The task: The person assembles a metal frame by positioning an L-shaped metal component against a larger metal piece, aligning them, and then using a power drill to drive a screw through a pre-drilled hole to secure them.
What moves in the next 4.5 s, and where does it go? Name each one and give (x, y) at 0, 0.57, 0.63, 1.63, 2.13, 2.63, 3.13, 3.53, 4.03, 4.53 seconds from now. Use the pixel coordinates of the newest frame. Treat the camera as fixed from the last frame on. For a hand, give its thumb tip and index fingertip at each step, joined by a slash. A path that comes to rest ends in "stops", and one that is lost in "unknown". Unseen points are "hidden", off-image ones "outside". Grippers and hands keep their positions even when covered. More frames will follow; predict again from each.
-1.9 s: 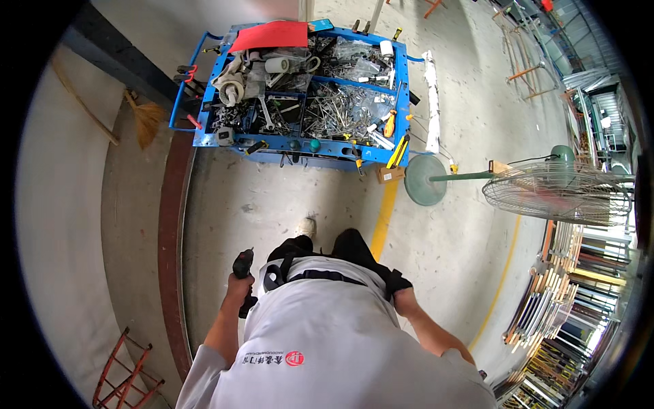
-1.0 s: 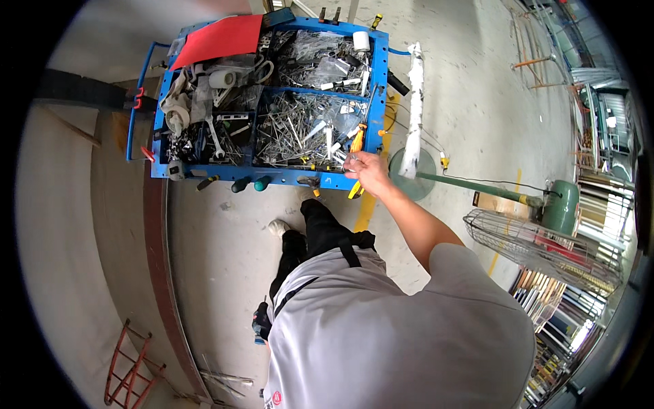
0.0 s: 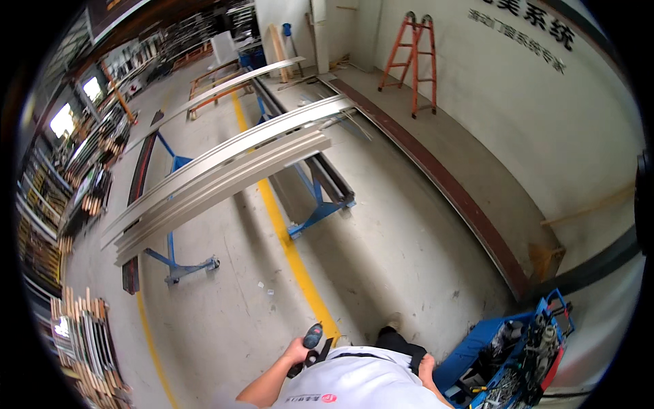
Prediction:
cordless power drill: (312, 340) (252, 343) (244, 348) (148, 340) (144, 369) outside outside outside outside outside
left hand: (316, 352)/(314, 347) (261, 349)/(259, 349) (254, 351)/(252, 351) (148, 337)/(146, 336) (144, 366)/(148, 369) outside outside/(231, 406) outside outside outside
right hand: (419, 356)/(415, 358) (326, 297)/(325, 299) (314, 290)/(312, 294) (131, 323)/(138, 327) (130, 370)/(137, 371) outside unknown

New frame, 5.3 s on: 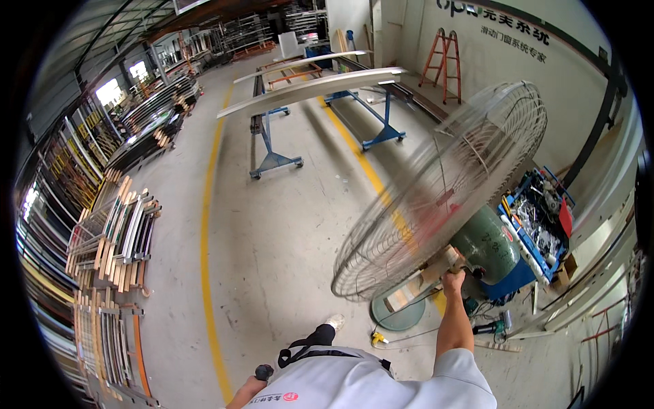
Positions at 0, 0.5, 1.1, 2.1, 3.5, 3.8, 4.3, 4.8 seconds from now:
cordless power drill: (264, 373) (264, 377) (246, 348) (261, 200) (267, 190) stops
green pedestal fan: (450, 210) (446, 233) (478, 253) (459, 244) stops
long flat aluminium frame profile: (307, 85) (307, 85) (307, 85) (307, 85) (307, 85) (307, 85) (307, 85) (272, 100)
left hand: (268, 383)/(264, 383) (272, 387)/(268, 385) (253, 359)/(250, 359) (259, 218)/(263, 215) (244, 215)/(243, 215) (244, 214)/(243, 214) (212, 196)/(214, 199) (197, 158)/(198, 160)
right hand: (445, 268)/(447, 265) (443, 271)/(444, 268) (470, 302)/(468, 300) (335, 248)/(333, 253) (275, 200)/(280, 196) (275, 197)/(281, 192) (224, 160)/(228, 166) (228, 127)/(228, 131)

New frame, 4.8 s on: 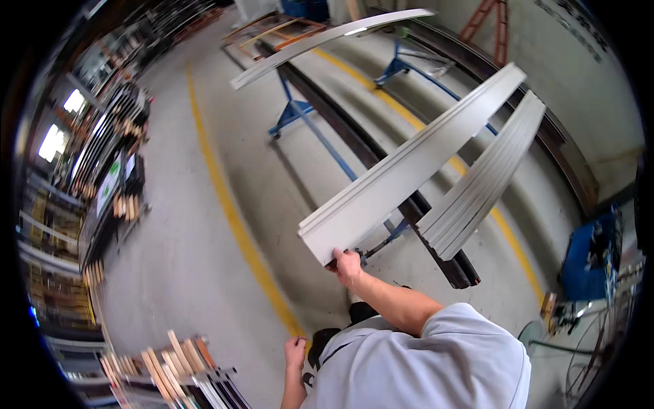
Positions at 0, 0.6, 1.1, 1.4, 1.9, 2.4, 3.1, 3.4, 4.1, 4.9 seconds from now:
ribbed aluminium track profile: (490, 179) (490, 179) (490, 179) (489, 176) (481, 132) (437, 77) (435, 108) (413, 87) (348, 91) (312, 97)
long flat aluminium frame profile: (419, 158) (432, 160) (458, 151) stops
left hand: (302, 341)/(305, 339) (266, 227)/(269, 230) (326, 189)/(330, 193) (384, 192)/(386, 199) (384, 174)/(401, 182) (351, 77)/(366, 82) (355, 81)/(360, 84) (308, 93)/(313, 94) (241, 74)/(245, 81) (242, 88)/(249, 89)
right hand: (336, 251)/(333, 253) (358, 253)/(356, 258) (418, 262)/(417, 266) (447, 256)/(449, 256) (449, 195)/(452, 197) (351, 83)/(383, 93) (482, 97)/(480, 103) (449, 75)/(451, 80) (357, 87)/(362, 89) (325, 104)/(334, 105)

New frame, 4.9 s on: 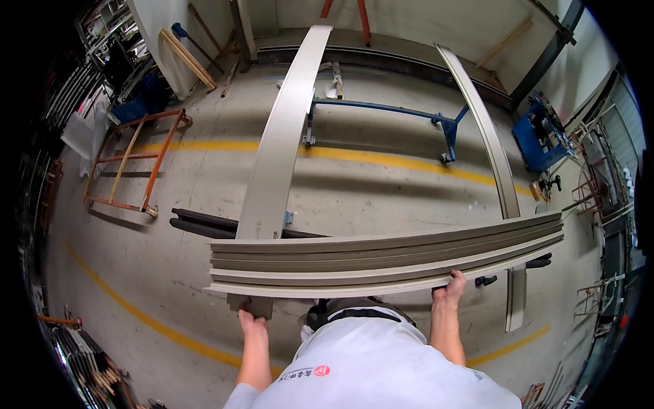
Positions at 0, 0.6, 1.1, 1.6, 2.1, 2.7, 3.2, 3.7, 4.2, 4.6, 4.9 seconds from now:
ribbed aluminium track profile: (393, 261) (391, 278) (417, 273) (431, 273) (464, 280) (467, 274) (466, 276) (472, 274) (492, 272) stops
long flat aluminium frame profile: (496, 153) (496, 153) (496, 153) (496, 153) (496, 153) (514, 225) (509, 222) (516, 212) (518, 206) (524, 206) (526, 204)
long flat aluminium frame profile: (278, 153) (289, 142) (290, 97) stops
left hand: (241, 303)/(248, 296) (242, 292)/(242, 287) (227, 264)/(221, 254) (274, 269)/(274, 260) (400, 328)/(407, 319) (479, 297)/(491, 277) (473, 295)/(480, 280) (480, 297)/(485, 282) (496, 298)/(502, 280) (494, 302)/(497, 286) (499, 304)/(501, 288)
right hand: (453, 269)/(452, 260) (433, 291)/(431, 286) (401, 283)/(405, 284) (396, 279)/(390, 280) (466, 320)/(460, 318) (514, 323)/(522, 320) (501, 322)/(504, 318) (514, 316)/(516, 314) (511, 317)/(518, 311) (507, 317)/(512, 314) (513, 312)/(517, 310)

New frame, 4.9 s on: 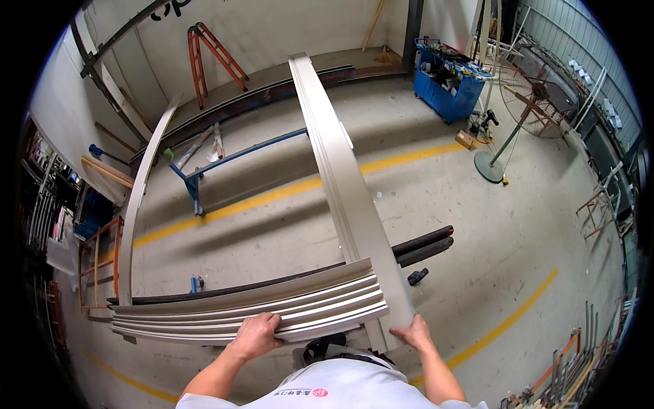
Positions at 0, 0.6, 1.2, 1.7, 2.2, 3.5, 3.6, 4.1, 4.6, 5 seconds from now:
ribbed aluminium track profile: (255, 311) (271, 309) (275, 314) (280, 317) (267, 320) (260, 323) (260, 322) (257, 321) (260, 314) (266, 309)
long flat aluminium frame profile: (345, 189) (357, 203) (357, 201) (350, 201) (347, 198) (336, 184) (337, 183) (342, 183) (353, 195) (339, 192)
left hand: (282, 343)/(276, 324) (271, 337)/(270, 320) (264, 333)/(267, 319) (266, 335)/(271, 324) (270, 337)/(275, 324) (266, 340)/(273, 327) (266, 340)/(273, 327) (263, 338)/(269, 325) (258, 329)/(264, 317) (256, 329)/(262, 317)
right hand: (393, 331)/(411, 322) (406, 300)/(418, 291) (411, 287)/(401, 282) (395, 298)/(392, 291) (390, 303)/(388, 286) (377, 319)/(379, 293) (377, 320)/(378, 292) (375, 317)/(376, 291) (388, 298)/(380, 279) (373, 288)/(365, 274)

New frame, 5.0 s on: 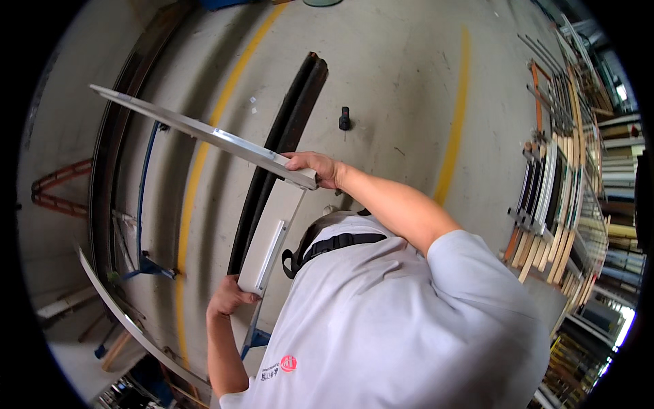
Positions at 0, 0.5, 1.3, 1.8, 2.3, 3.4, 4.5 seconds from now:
ribbed aluminium track profile: (252, 276) (255, 279) (257, 279) (255, 280) (255, 280) (274, 265) (275, 271)
long flat aluminium frame profile: (204, 133) (215, 132) (212, 140) (207, 142) (204, 141) (229, 147) (228, 150)
left hand: (260, 302)/(255, 287) (261, 303)/(255, 287) (261, 301)/(256, 286) (259, 301)/(254, 286) (259, 300)/(254, 286) (269, 178)/(268, 194) (268, 178)/(267, 201)
right hand: (288, 163)/(274, 161) (285, 164)/(270, 164) (277, 168)/(268, 171) (278, 168)/(271, 174) (289, 172)/(285, 186) (302, 176)/(273, 191) (299, 183)/(280, 201)

